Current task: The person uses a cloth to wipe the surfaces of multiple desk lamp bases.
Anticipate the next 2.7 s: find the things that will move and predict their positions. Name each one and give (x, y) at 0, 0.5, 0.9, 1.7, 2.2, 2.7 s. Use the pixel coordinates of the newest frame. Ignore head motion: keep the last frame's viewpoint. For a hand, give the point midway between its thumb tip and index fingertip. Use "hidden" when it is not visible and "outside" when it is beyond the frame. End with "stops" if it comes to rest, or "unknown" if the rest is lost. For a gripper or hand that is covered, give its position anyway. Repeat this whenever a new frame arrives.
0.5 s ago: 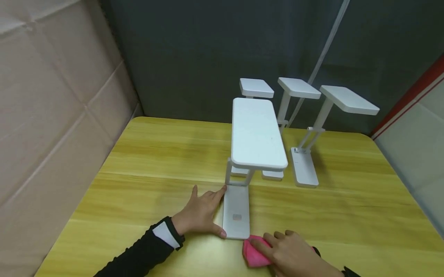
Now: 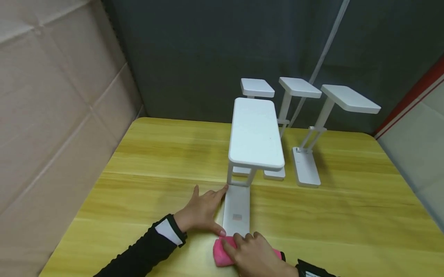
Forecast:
pink cloth: (226, 251) (255, 264) (221, 251) (228, 263) (241, 251) hidden
right hand: (229, 257) (252, 270) (226, 256) (230, 273) (249, 257) unknown

